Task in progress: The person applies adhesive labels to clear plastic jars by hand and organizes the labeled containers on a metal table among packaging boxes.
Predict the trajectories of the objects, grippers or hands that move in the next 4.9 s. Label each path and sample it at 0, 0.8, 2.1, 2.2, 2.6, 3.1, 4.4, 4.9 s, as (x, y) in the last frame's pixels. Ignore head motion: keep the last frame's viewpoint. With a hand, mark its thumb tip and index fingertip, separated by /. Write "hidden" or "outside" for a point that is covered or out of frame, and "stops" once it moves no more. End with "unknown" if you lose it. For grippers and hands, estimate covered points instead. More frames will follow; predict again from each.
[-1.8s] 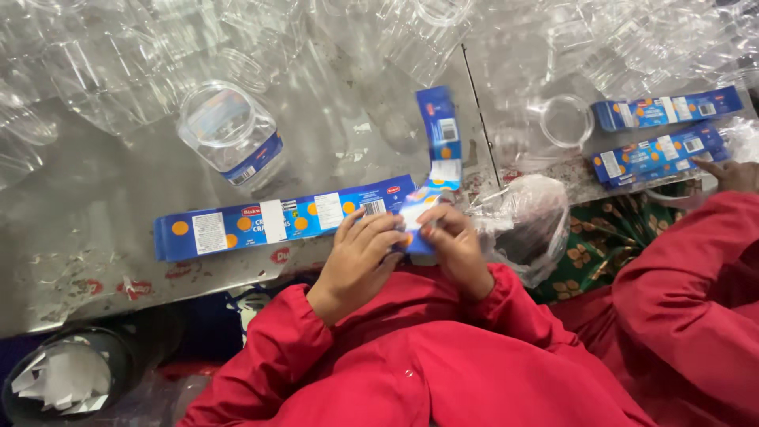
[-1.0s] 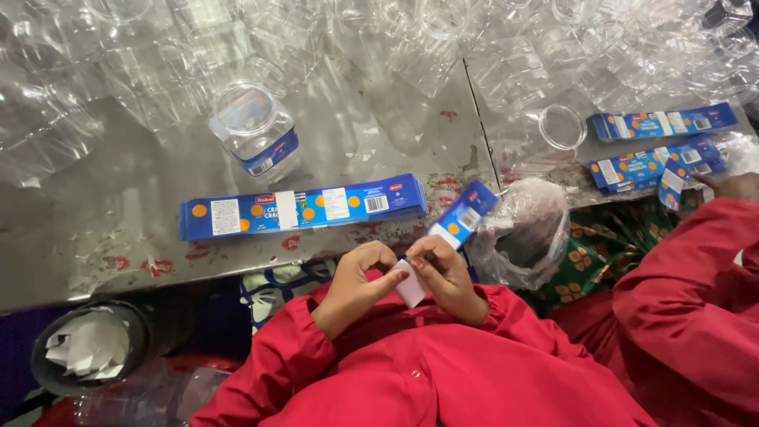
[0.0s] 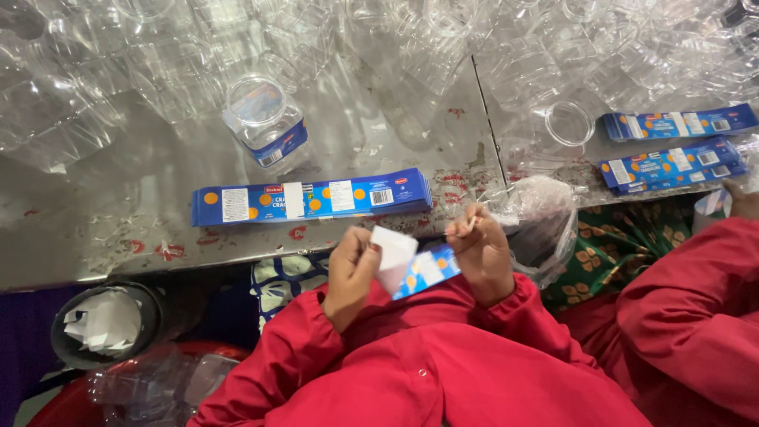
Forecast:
blue cracker label: (421, 269) (347, 254) (406, 231) (395, 230) (407, 246) (433, 269) (437, 278) (430, 279)
clear plastic jar: hidden hidden hidden hidden hidden hidden (425, 274) (418, 291)
left hand: (378, 247)/(383, 242) (313, 235)/(315, 215) (399, 275)/(401, 267) (391, 269)/(394, 258) (373, 253)/(359, 208) (402, 265)/(412, 252) (412, 252)/(411, 221) (414, 295)/(407, 241)
right hand: (474, 223)/(468, 217) (418, 262)/(423, 266) (448, 243)/(444, 244) (493, 225)/(491, 219) (561, 235)/(543, 233) (427, 265)/(419, 253) (497, 258)/(507, 261) (448, 281)/(474, 272)

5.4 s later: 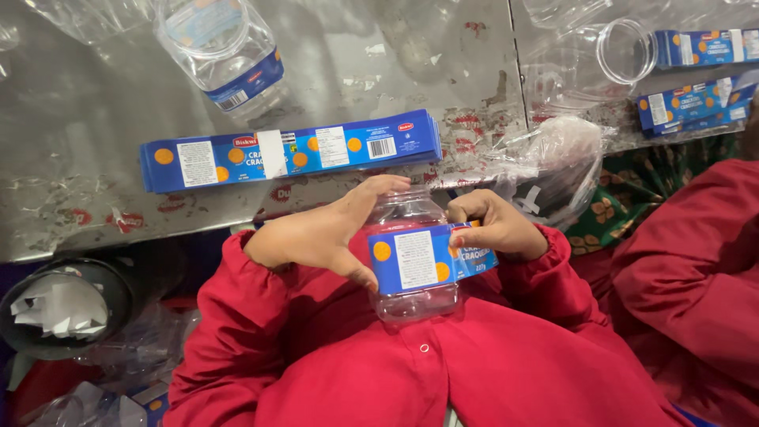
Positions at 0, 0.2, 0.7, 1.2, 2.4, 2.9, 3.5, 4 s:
blue cracker label: (425, 257) (416, 268) (429, 159) (448, 185) (296, 82) stops
blue cracker label: hidden hidden hidden hidden hidden (300, 151) (301, 151) (434, 160)
clear plastic jar: (413, 255) (413, 261) (432, 159) (442, 186) (300, 39) stops
left hand: (376, 285)/(403, 185) (371, 258)/(391, 211) (384, 194)/(376, 186) (415, 217)/(402, 204) (386, 119)/(389, 67) (395, 162)/(397, 141) (382, 142)/(377, 127) (493, 282)/(509, 282)
right hand: (451, 244)/(474, 235) (452, 246)/(449, 212) (436, 193)/(446, 160) (467, 207)/(465, 192) (432, 166)/(441, 128) (451, 161)/(453, 125) (421, 172)/(435, 126) (414, 167)/(415, 138)

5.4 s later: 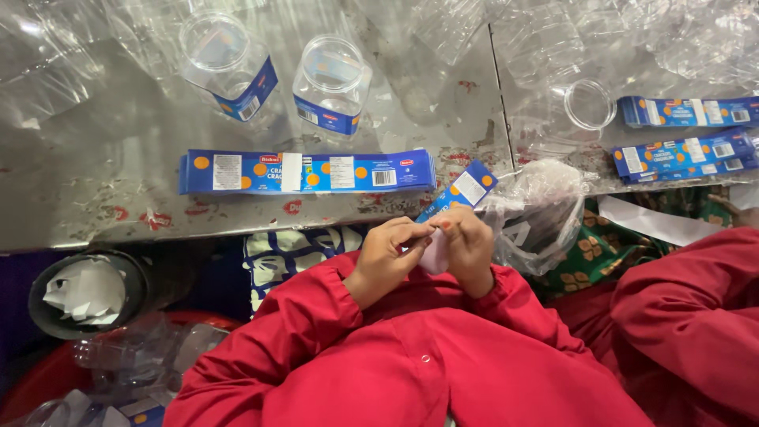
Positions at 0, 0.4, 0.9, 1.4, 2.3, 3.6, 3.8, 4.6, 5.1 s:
blue cracker label: (457, 202) (466, 195) (441, 234) (405, 217) (406, 223) (415, 212) (421, 225) (411, 222) (411, 247)
left hand: (425, 243)/(431, 231) (419, 238)/(424, 229) (418, 237)/(421, 230) (365, 216)/(380, 183) (413, 239)/(411, 236) (416, 248)/(416, 239) (418, 252)/(419, 246) (408, 250)/(410, 236) (401, 246)/(402, 236)
right hand: (448, 219)/(439, 222) (429, 228)/(432, 220) (499, 186)/(484, 194) (433, 252)/(407, 238) (435, 246)/(432, 236) (432, 246)/(426, 237) (428, 251)/(430, 245) (549, 224)/(542, 219) (445, 238)/(426, 229)

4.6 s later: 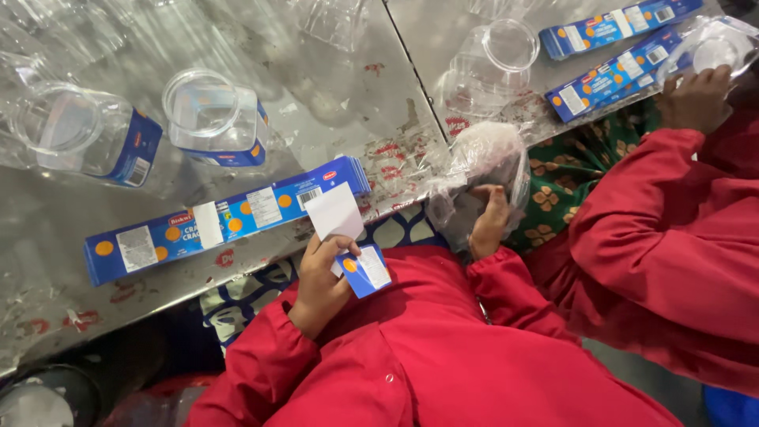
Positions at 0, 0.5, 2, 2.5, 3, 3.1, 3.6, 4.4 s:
blue cracker label: (350, 237) (358, 261) (435, 219) (444, 231) (435, 255) (432, 255) (425, 269) (410, 265)
clear plastic jar: hidden hidden (306, 7) (328, 137) (364, 250) (368, 263) (360, 306) (367, 315)
left hand: (356, 265)/(352, 251) (349, 263)/(347, 253) (342, 53)/(338, 12) (272, 199)/(223, 123) (292, 291)/(298, 256) (301, 297)/(309, 272) (378, 327)/(403, 293) (397, 324)/(418, 303)
right hand: (493, 185)/(485, 182) (386, 242)/(367, 239) (431, 168)/(425, 174) (457, 175)/(440, 176) (444, 211)/(437, 222) (440, 213)/(436, 221) (410, 242)/(411, 251) (392, 238)/(388, 248)

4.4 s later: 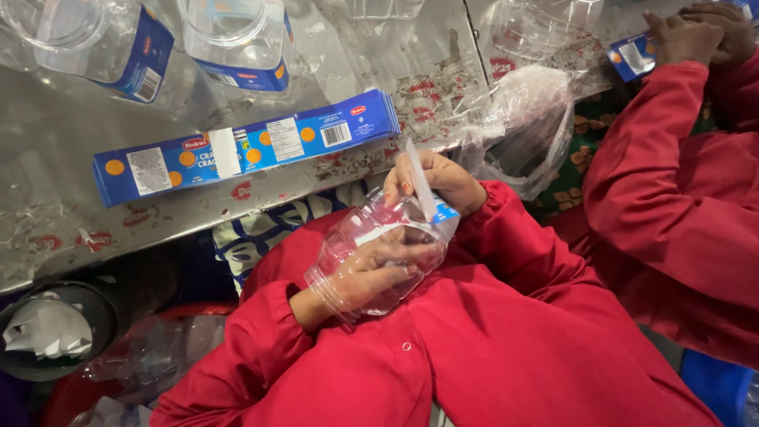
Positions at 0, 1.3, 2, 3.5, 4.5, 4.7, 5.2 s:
blue cracker label: (434, 211) (452, 219) (446, 168) (394, 248) (365, 139) (374, 147) (399, 172)
clear plastic jar: (379, 259) (390, 249) (287, 137) (373, 247) (375, 149) (371, 153) (387, 174)
left hand: (410, 271)/(434, 252) (335, 320)/(363, 275) (226, 209)/(239, 203) (362, 252)/(358, 177) (332, 182)/(325, 181) (345, 195)/(333, 188) (381, 211)/(357, 201)
right hand: (417, 180)/(411, 190) (442, 173)/(434, 180) (507, 111)/(501, 111) (412, 229)/(382, 206) (391, 204)/(456, 137) (390, 208)/(389, 203) (417, 169)/(407, 139)

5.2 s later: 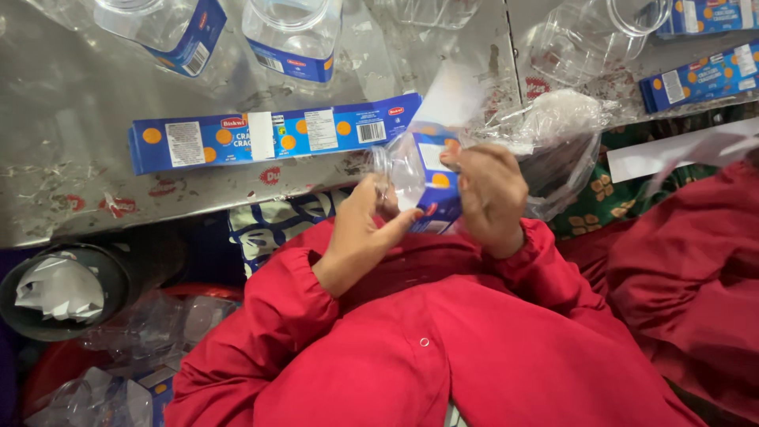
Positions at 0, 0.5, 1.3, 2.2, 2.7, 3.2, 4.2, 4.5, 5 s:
blue cracker label: (439, 176) (418, 149) (254, 119) hidden hidden hidden hidden hidden hidden
blue cracker label: hidden (415, 228) (449, 165) (434, 175) (448, 164) (430, 158) (501, 149) (482, 166) (483, 195)
clear jar with blue label: (161, 31) (161, 31) (161, 31) (100, 51) outside outside outside stops
clear plastic jar: (292, 37) (292, 37) (292, 37) (224, 3) (41, 161) outside hidden hidden hidden
clear plastic jar: (427, 176) (398, 155) (217, 81) (229, 103) (136, 256) outside hidden hidden hidden
clear plastic jar: hidden hidden hidden hidden (30, 417) (30, 417) (93, 387) outside (208, 30)
left hand: (414, 211)/(391, 198) (397, 206)/(375, 203) (224, 64)/(201, 27) (200, 38)/(204, 23) (61, 256)/(30, 237) outside (115, 337)/(116, 340) (104, 317)/(104, 292) (245, 77)/(208, 31)
right hand: (458, 175)/(453, 144) (427, 213)/(409, 213) (508, 103)/(491, 102) (463, 133)/(458, 113) (465, 106)/(457, 113) (451, 109)/(442, 113) (437, 122)/(432, 118) (434, 128)/(434, 117) (454, 140)/(448, 122)

